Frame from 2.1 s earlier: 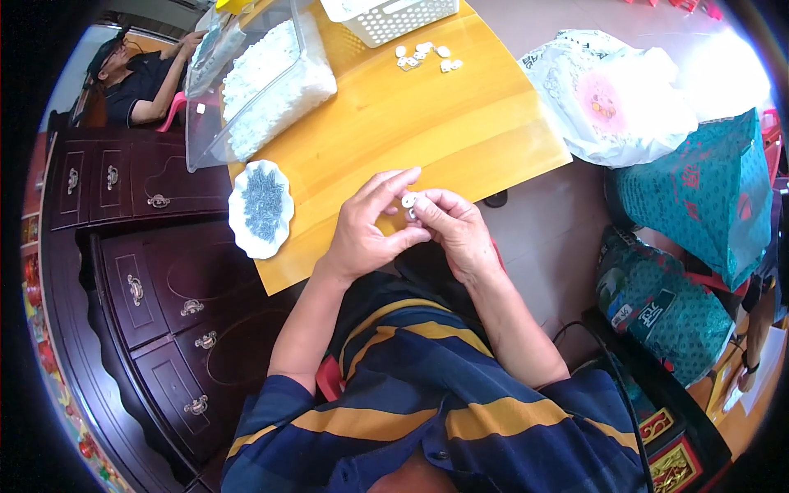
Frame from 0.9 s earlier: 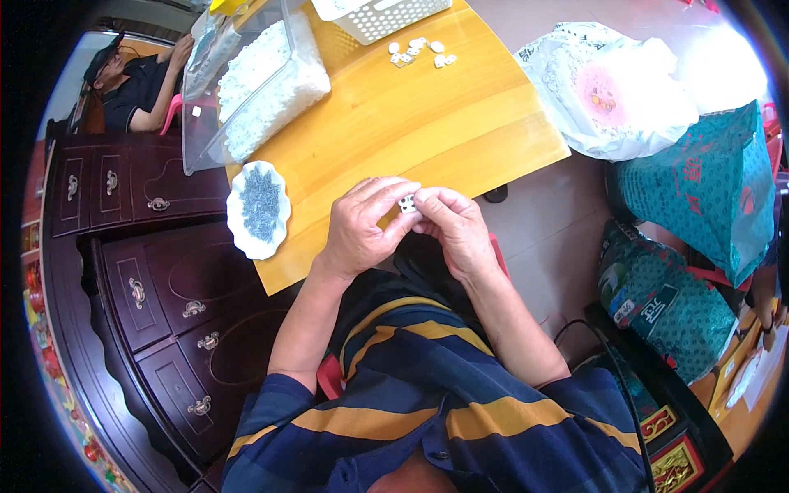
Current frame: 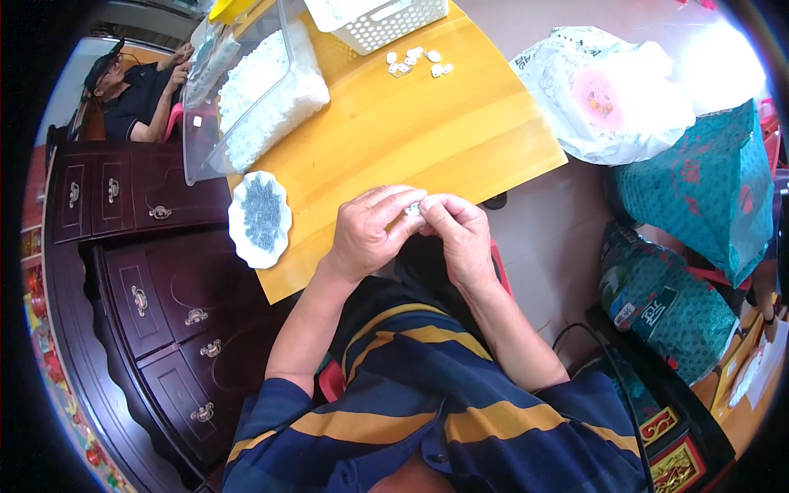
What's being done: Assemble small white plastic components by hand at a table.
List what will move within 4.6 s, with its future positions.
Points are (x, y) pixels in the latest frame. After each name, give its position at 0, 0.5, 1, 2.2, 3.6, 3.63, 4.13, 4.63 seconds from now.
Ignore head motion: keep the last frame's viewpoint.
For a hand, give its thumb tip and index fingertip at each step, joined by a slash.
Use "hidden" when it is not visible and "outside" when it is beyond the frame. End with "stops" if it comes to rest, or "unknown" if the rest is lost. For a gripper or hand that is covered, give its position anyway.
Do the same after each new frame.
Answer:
white plastic housing piece: (413, 211) (455, 166) (493, 128) stops
left hand: (419, 213)/(421, 195) (445, 144)/(449, 128) (460, 102)/(450, 62) (419, 130)/(415, 127) (394, 150)/(399, 143) (393, 153)/(397, 146) (391, 152)/(389, 149) (437, 176)/(439, 174)
right hand: (426, 203)/(417, 208) (480, 180)/(471, 184) (472, 181)/(464, 185) (462, 186)/(454, 188) (470, 179)/(462, 178) (469, 179)/(461, 178) (455, 185)/(448, 182) (456, 186)/(452, 187)

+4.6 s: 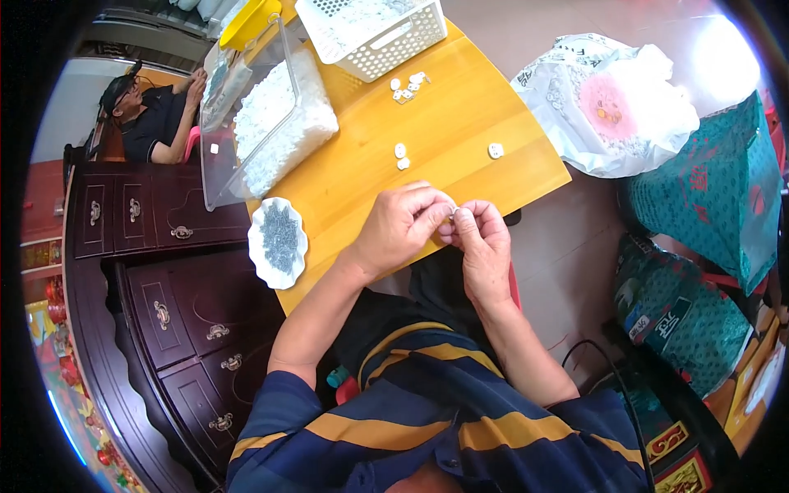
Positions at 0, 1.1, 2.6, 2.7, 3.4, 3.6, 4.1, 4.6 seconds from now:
left hand: (441, 202)/(443, 199) (433, 122)/(430, 104) (431, 118)/(428, 116) (430, 117)/(427, 115) (416, 122)/(425, 107) (415, 119)/(423, 100) (410, 127)/(422, 100) (459, 226)/(477, 183)

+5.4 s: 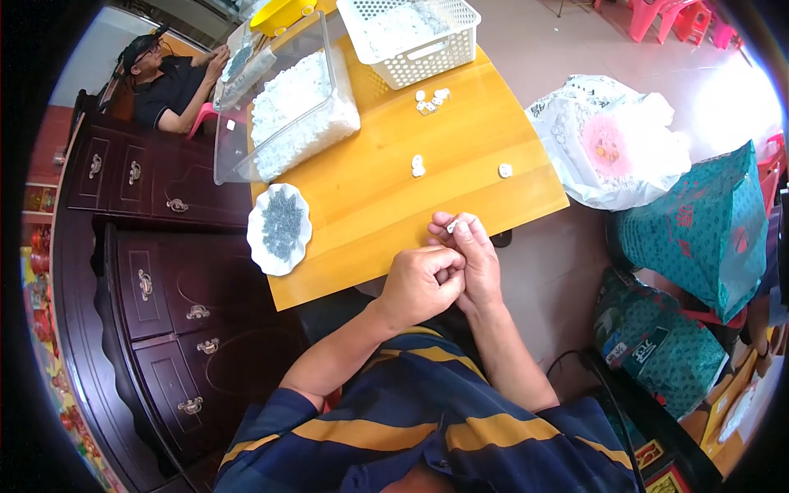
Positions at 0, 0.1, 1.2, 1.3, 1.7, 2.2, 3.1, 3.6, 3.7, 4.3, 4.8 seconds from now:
white plastic housing piece: (452, 226) (450, 227) (435, 233) (434, 234) (433, 235) (437, 230) (437, 229) (432, 233) stops
white plastic cover piece: (417, 160) (417, 160) (417, 160) (417, 160) (417, 160) (417, 160) (416, 213) (423, 221) (425, 221) (426, 228) (428, 232)
left hand: (460, 269)/(461, 266) (457, 268)/(458, 266) (425, 230)/(427, 231) (426, 232)/(428, 233) (425, 235)/(428, 235) (404, 162)/(407, 146) (416, 218)/(421, 204) (417, 227)/(426, 212) (416, 226)/(426, 211) (420, 233)/(432, 220) (429, 244)/(434, 215)
right hand: (462, 223)/(455, 224) (460, 223)/(454, 224) (440, 231)/(440, 232) (439, 232)/(438, 234) (438, 234)/(437, 236) (447, 226)/(444, 227) (446, 224)/(444, 227) (441, 228)/(439, 228) (441, 228)/(439, 228) (437, 229)/(432, 225) (436, 231)/(430, 229)

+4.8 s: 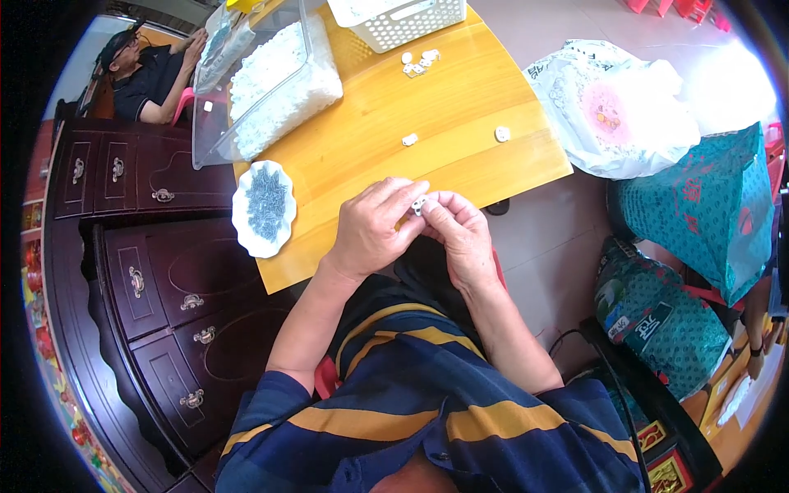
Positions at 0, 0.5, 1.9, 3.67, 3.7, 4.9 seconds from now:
white plastic housing piece: (419, 207) (417, 212) (473, 148) stops
left hand: (421, 216)/(425, 184) (420, 219)/(422, 194) (386, 147)/(392, 130) (282, 57)/(272, 62) (278, 56)/(270, 61) (379, 137)/(371, 129)
right hand: (429, 202)/(422, 199) (432, 203)/(419, 206) (462, 188)/(451, 184) (446, 197)/(440, 192) (446, 197)/(440, 192) (432, 195)/(424, 191)

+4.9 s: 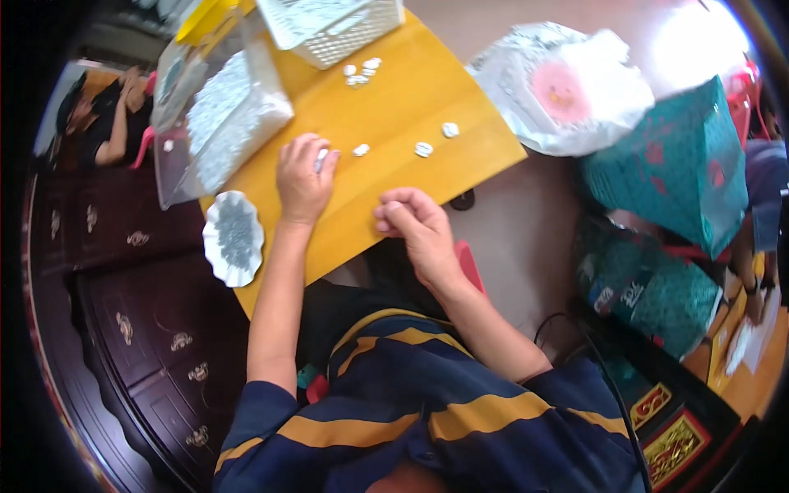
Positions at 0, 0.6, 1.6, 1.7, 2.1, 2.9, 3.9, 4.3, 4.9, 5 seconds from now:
left hand: (334, 153)/(326, 146) (310, 153)/(316, 142) (312, 202)/(307, 195) (314, 201)/(309, 195) (312, 188)/(309, 189) (78, 317)/(74, 311) outside outside outside outside
right hand: (391, 202)/(384, 199) (388, 211)/(381, 207) (393, 212)/(387, 207) (393, 212)/(387, 208) (388, 209)/(382, 205) (412, 194)/(405, 188) (366, 215)/(363, 205) (359, 217)/(356, 207) stops

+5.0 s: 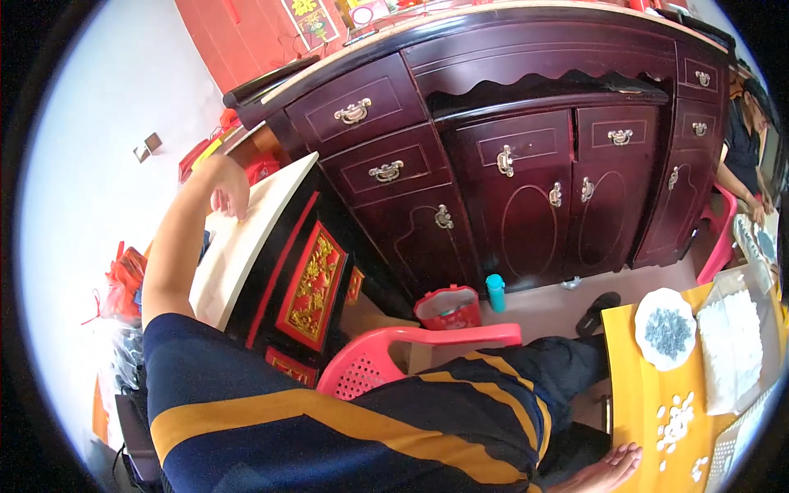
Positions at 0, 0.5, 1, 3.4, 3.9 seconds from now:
small white plastic piece: hidden hidden hidden (662, 445) (656, 462)
left hand: (242, 217)/(240, 212) (223, 222)/(227, 221) (247, 190)/(239, 182) (650, 446)/(656, 443) (654, 459)/(657, 456)
right hand: (636, 451)/(639, 448) (640, 447)/(640, 443) (635, 448)/(639, 441) (619, 459)/(623, 453) (620, 466)/(623, 462)

